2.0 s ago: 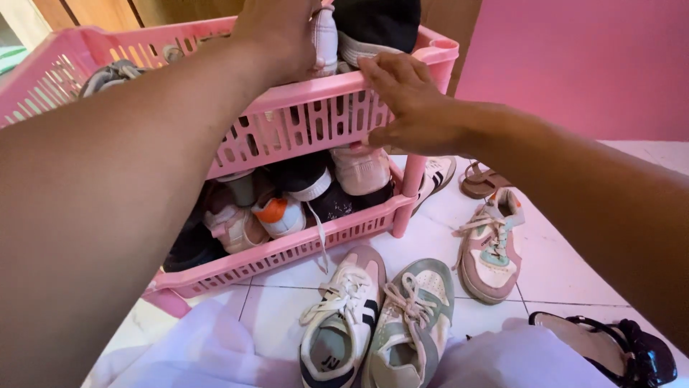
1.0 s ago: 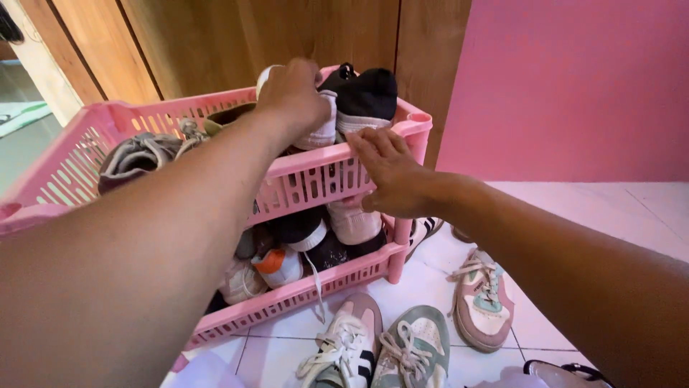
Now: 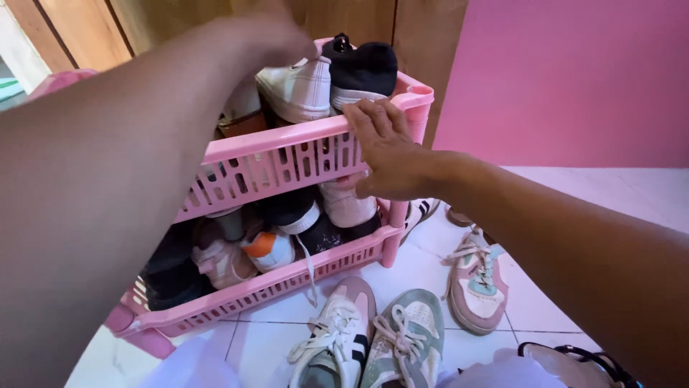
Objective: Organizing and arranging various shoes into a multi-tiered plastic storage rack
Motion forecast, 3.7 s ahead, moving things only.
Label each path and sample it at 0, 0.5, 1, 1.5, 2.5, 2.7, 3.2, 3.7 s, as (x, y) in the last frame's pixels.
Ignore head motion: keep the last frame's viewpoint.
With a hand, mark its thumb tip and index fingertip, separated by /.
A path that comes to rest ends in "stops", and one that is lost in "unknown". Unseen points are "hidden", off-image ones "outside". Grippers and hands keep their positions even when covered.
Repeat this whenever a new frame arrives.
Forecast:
olive green shoe: (241, 110) (241, 110) (241, 110) (241, 110) (241, 110) (241, 110) (241, 110) (196, 117)
left hand: (310, 56)/(299, 48) (282, 75)/(266, 73) (211, 45)/(210, 82) (175, 90)/(144, 94) (159, 121)/(140, 121) (158, 124)/(141, 122) (164, 120)/(142, 120) (191, 127)/(213, 76)
right hand: (358, 194)/(351, 106) (356, 195)/(349, 107) (355, 193)/(347, 106) (354, 192)/(349, 104) (263, 175)/(246, 99) (273, 188)/(249, 103) (270, 193)/(254, 96) (267, 192)/(250, 92)

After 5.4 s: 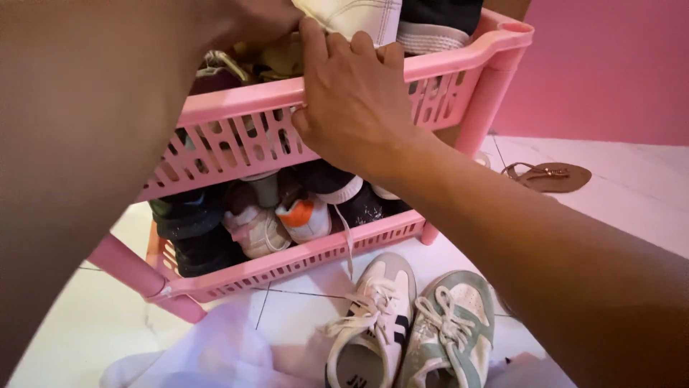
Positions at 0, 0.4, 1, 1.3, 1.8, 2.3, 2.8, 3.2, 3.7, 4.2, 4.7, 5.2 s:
olive green shoe: hidden (277, 62) (273, 75) (263, 56) stops
right hand: (304, 111)/(314, 19) (308, 102)/(315, 32) (311, 132)/(304, 34) (313, 156)/(305, 42) (322, 168)/(302, 66) (327, 175)/(303, 66) (324, 182)/(305, 71) (322, 183)/(303, 70) (324, 186)/(305, 70) (325, 184)/(305, 70) (322, 182)/(306, 69) (291, 125)/(290, 76)

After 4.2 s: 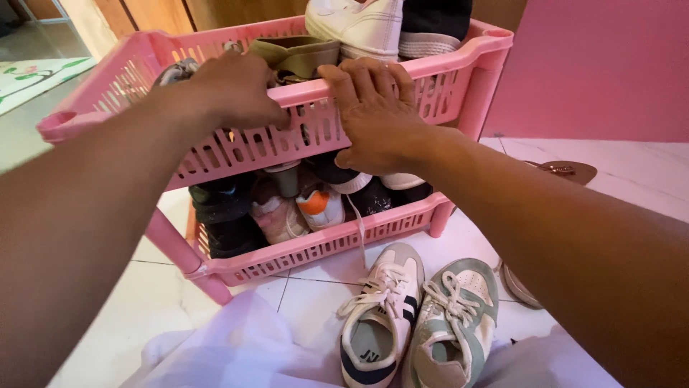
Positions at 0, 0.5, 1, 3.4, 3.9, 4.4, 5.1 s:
olive green shoe: (295, 57) (295, 57) (295, 57) hidden hidden hidden (314, 52)
left hand: (285, 129)/(266, 88) (296, 125)/(290, 100) (314, 71)/(289, 82) unknown
right hand: (342, 163)/(327, 66) (340, 161)/(328, 65) (316, 108)/(315, 71) (330, 158)/(323, 65) (333, 153)/(322, 61) (333, 156)/(326, 64) (490, 227)/(481, 153)

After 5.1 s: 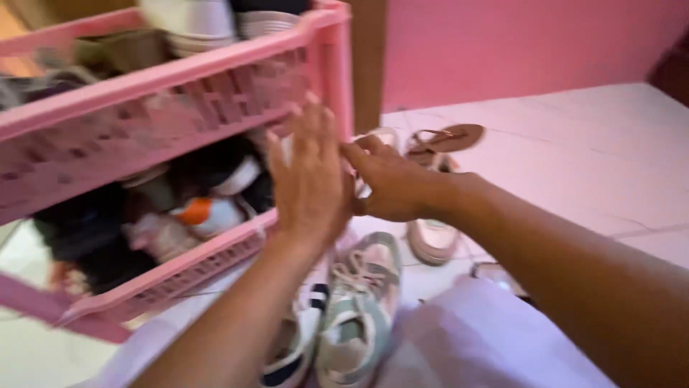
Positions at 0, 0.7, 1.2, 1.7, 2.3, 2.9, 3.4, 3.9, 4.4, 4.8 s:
black braided-strap heeled sandal: (501, 280) (531, 272) (523, 252) (525, 232) (457, 103) (320, 135) (210, 81) outside outside outside
left hand: (339, 166)/(322, 109) (495, 242)/(478, 237) (491, 266)/(488, 261) (508, 236)/(505, 236) (434, 114)/(411, 103) (326, 153)/(319, 138) (242, 84)/(240, 79) (60, 12)/(65, 16) outside outside
right hand: (351, 214)/(334, 143) (505, 258)/(509, 247) (513, 241)/(515, 257) (521, 230)/(528, 235) (458, 147)/(480, 109) (389, 130)/(395, 139) (317, 86)/(301, 74) (32, 113)/(88, 18) outside outside

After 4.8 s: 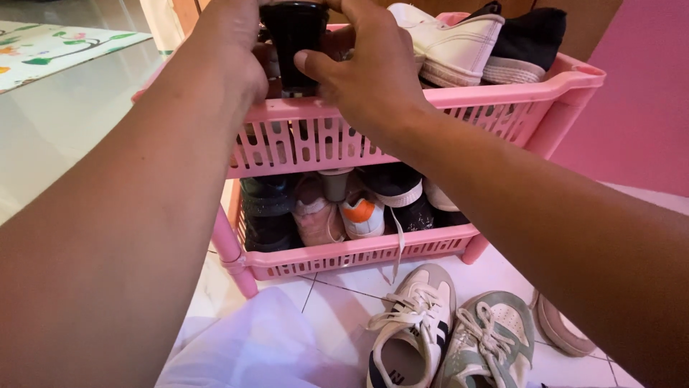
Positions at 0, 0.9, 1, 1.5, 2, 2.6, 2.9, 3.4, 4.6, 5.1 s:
black braided-strap heeled sandal: (293, 34) (291, 57) (288, 56) (290, 61) (368, 91) (408, 274) (429, 260) (426, 235) (377, 192) (359, 191)
left hand: outside/(282, 3) (282, 12)/(275, 26) (283, 16)/(277, 30) (283, 25)/(274, 35) (354, 61)/(348, 45) (346, 260)/(352, 248) (344, 197)/(325, 185) (343, 177)/(334, 164) (341, 197)/(333, 179) (342, 212)/(334, 182)
right hand: (301, 57)/(305, 7) (307, 120)/(312, 18) (305, 119)/(312, 14) (302, 116)/(319, 25) (367, 104)/(362, 75) (452, 331)/(428, 316) (475, 304)/(447, 290) (472, 264)/(444, 256) (383, 181)/(379, 195) (342, 213)/(367, 181)

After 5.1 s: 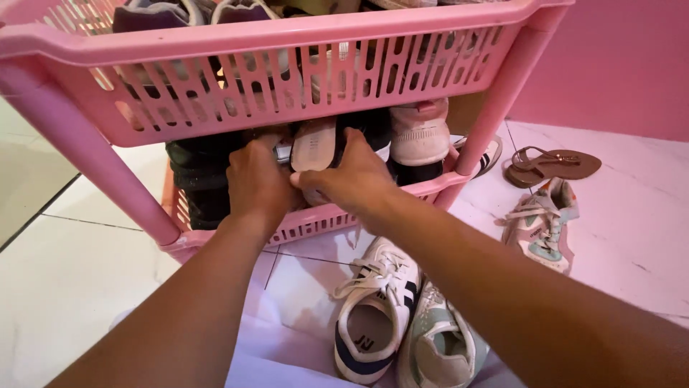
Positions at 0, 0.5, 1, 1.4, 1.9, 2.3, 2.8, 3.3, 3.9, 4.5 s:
black braided-strap heeled sandal: (315, 149) (316, 149) (321, 141) (329, 142) (322, 138) (322, 132) (324, 133) (325, 133) (326, 135) (326, 129)
left hand: (299, 175)/(286, 141) (293, 158)/(286, 137) (294, 162)/(282, 136) (339, 197)/(308, 130) (334, 166)/(306, 132) (341, 156)/(318, 146) (332, 141)/(320, 114) (340, 159)/(327, 125) (346, 157)/(321, 145) (345, 153)/(318, 144)
right hand: (296, 175)/(325, 136) (309, 176)/(310, 126) (319, 157)/(324, 130) (330, 175)/(359, 119) (359, 199)/(360, 146) (366, 208)/(350, 160) (371, 200)/(355, 151) (367, 181)/(355, 127) stops

